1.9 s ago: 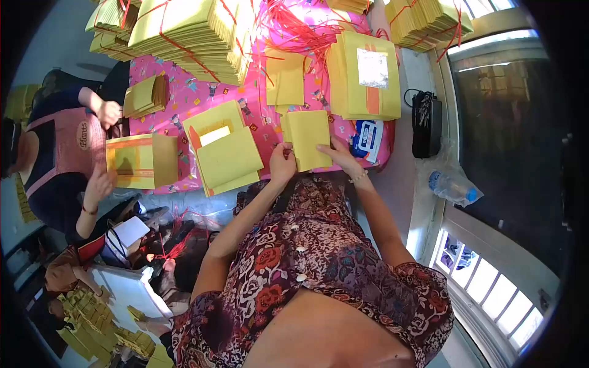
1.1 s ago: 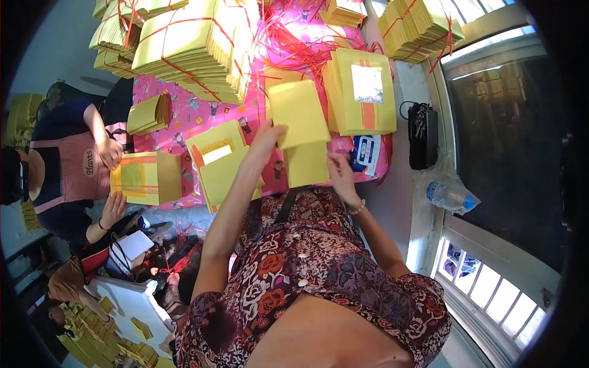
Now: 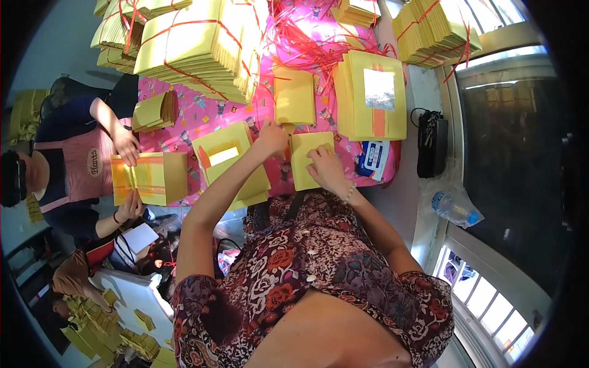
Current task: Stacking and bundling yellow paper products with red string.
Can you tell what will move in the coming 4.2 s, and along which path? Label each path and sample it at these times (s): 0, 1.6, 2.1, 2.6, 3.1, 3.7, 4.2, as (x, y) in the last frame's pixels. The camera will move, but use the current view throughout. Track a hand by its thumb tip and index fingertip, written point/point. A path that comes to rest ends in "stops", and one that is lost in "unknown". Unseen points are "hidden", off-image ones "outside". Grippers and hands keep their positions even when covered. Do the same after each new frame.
folded yellow joss paper: (241, 179) (241, 179) (246, 172) (263, 162) (331, 154) (327, 147) (316, 149)
red plastic string: hidden (311, 116) (297, 117) (316, 123) (299, 136) (311, 112) (304, 110)
left hand: (278, 158)/(281, 137) (242, 172)/(243, 163) (241, 186)/(234, 177) (239, 173)/(233, 164) (293, 144)/(298, 128) (288, 126)/(287, 117) (267, 171)/(266, 163)
right hand: (310, 168)/(311, 157) (314, 161)/(318, 150) (293, 154)/(299, 148) (295, 157)/(292, 152) (354, 152)/(350, 148) (346, 149)/(345, 147) (330, 156)/(331, 149)

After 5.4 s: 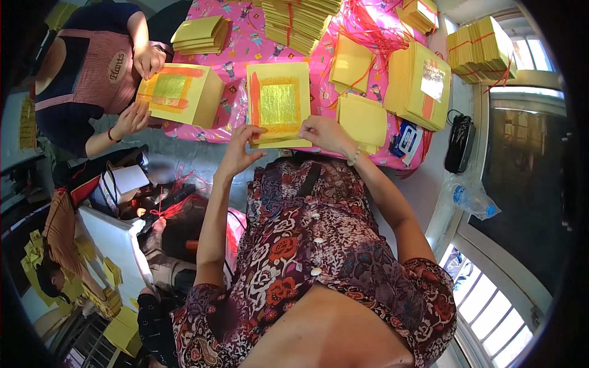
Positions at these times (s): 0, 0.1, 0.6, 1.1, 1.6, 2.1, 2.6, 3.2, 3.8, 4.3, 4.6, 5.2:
yellow joss paper with gold foil: (279, 103) (278, 103) (277, 102) (277, 100) (276, 98) (273, 97) (274, 81) (279, 86) (287, 88) (288, 89) (293, 87) (294, 87)
left hand: (264, 156)/(263, 133) (264, 154)/(262, 132) (259, 139)/(257, 134) (258, 137)/(256, 133) (260, 140)/(257, 134) (255, 124)/(253, 112) (291, 116)/(288, 89) (300, 117)/(294, 90) (307, 116)/(301, 89) (313, 119)/(303, 90) (314, 120)/(305, 89) (292, 111)/(289, 89)
right hand: (300, 136)/(305, 135) (300, 135)/(305, 134) (299, 143)/(299, 137) (297, 145)/(297, 137) (296, 136)/(298, 131) (297, 121)/(300, 112) (293, 84)/(304, 80) (285, 79)/(283, 68) (291, 79)/(287, 70) (298, 82)/(297, 72) (311, 109)/(316, 105) (311, 107)/(316, 104)

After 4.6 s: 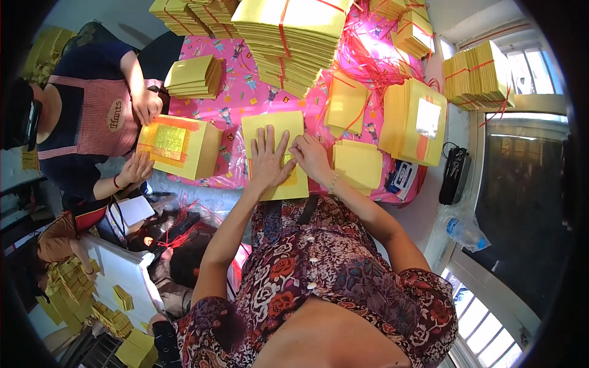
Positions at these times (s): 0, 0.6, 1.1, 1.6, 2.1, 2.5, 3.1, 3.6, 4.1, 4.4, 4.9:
yellow joss paper with gold foil: (273, 132) (275, 132) (275, 131) (276, 128) (274, 122) (333, 144) (352, 162) stops
yellow joss paper with gold foil: (291, 181) (291, 181) (291, 181) (291, 181) (291, 181) (291, 181) (291, 181) (291, 181) (291, 181) (277, 155) (269, 156)
left hand: (295, 161)/(286, 132) (274, 153)/(271, 132) (263, 148)/(259, 127) (258, 143)/(249, 124) (251, 138)/(246, 127) (302, 157)/(303, 148) (326, 170)/(322, 159) (327, 172)/(322, 152) (274, 191)/(273, 176) (269, 192)/(269, 176) (265, 182)/(263, 176)
right hand: (292, 151)/(296, 147) (292, 149)/(297, 145) (285, 149)/(294, 143) (284, 150)/(286, 136) (295, 143)/(304, 128) (353, 159)/(353, 157) (367, 174)/(369, 175) (371, 171)/(378, 166) (296, 190)/(296, 178) (296, 185)/(299, 179) (295, 184)/(300, 178)

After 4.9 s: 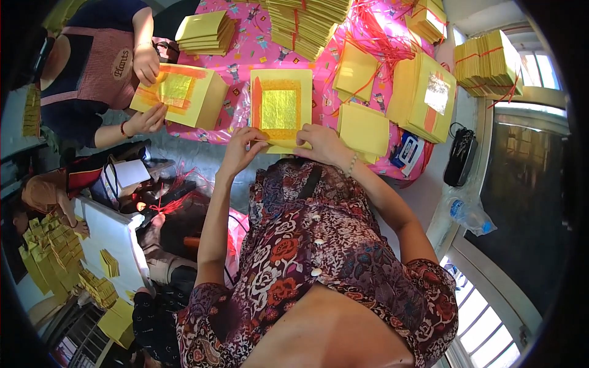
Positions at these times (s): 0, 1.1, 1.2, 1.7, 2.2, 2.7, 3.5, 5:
yellow joss paper with gold foil: (281, 109) (274, 109) (274, 109) (271, 108) (272, 99) (272, 88) (272, 93) (277, 95)
left hand: (265, 146)/(263, 139) (251, 147)/(256, 139) (251, 148)/(256, 138) (253, 144)/(255, 136) (262, 126)/(255, 105) (291, 124)/(287, 94) (293, 128)/(285, 100) (281, 139)/(275, 107)
right hand: (297, 149)/(303, 143) (290, 140)/(297, 139) (289, 140)/(297, 140) (288, 142)/(296, 140) (293, 112)/(297, 105) (289, 85)/(292, 74) (278, 89)/(272, 79) (290, 120)/(297, 113)

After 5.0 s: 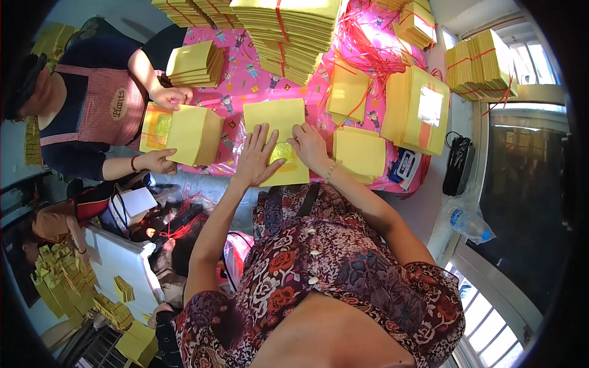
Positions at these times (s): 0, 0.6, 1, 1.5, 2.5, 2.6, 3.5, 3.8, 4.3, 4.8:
yellow joss paper with gold foil: (274, 121) (274, 118) (276, 117) (359, 142) (356, 152) stops
yellow joss paper with gold foil: (286, 164) (286, 164) (286, 164) (286, 164) (286, 164) (286, 164) (271, 147) (269, 147) stops
left hand: (283, 160)/(275, 130) (270, 143)/(266, 122) (251, 125)/(250, 121) (332, 152)/(330, 147) (335, 161)/(324, 141) (336, 162)/(324, 140) (264, 183)/(264, 168) (260, 182)/(260, 169) stops
right hand: (290, 142)/(296, 134) (289, 139)/(291, 130) (295, 135)/(295, 125) (372, 160)/(379, 152) (371, 167)/(380, 163) (373, 167)/(382, 162) (294, 179)/(294, 169) (292, 169)/(297, 166) (291, 166)/(296, 165) (290, 164)/(294, 163)

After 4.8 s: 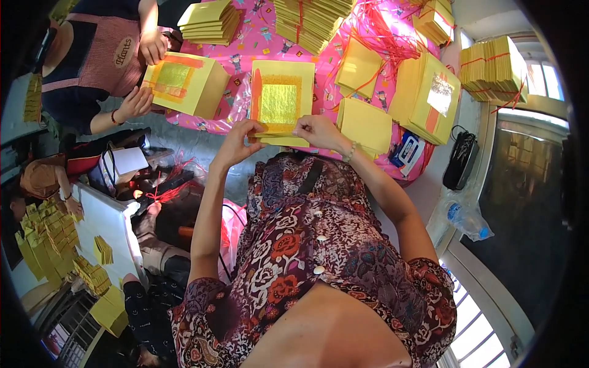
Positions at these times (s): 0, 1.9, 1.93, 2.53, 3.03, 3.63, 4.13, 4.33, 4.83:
yellow joss paper with gold foil: (281, 102) (282, 78) (282, 76) (283, 75) (287, 78) (293, 81) stops
right hand: (295, 132)/(299, 132) (286, 77)/(285, 68) (286, 77)/(285, 69) (293, 84)/(295, 75) (300, 110)/(304, 106) (294, 110)/(304, 101) (293, 109)/(304, 102) (293, 107)/(304, 98) (293, 104)/(299, 95)

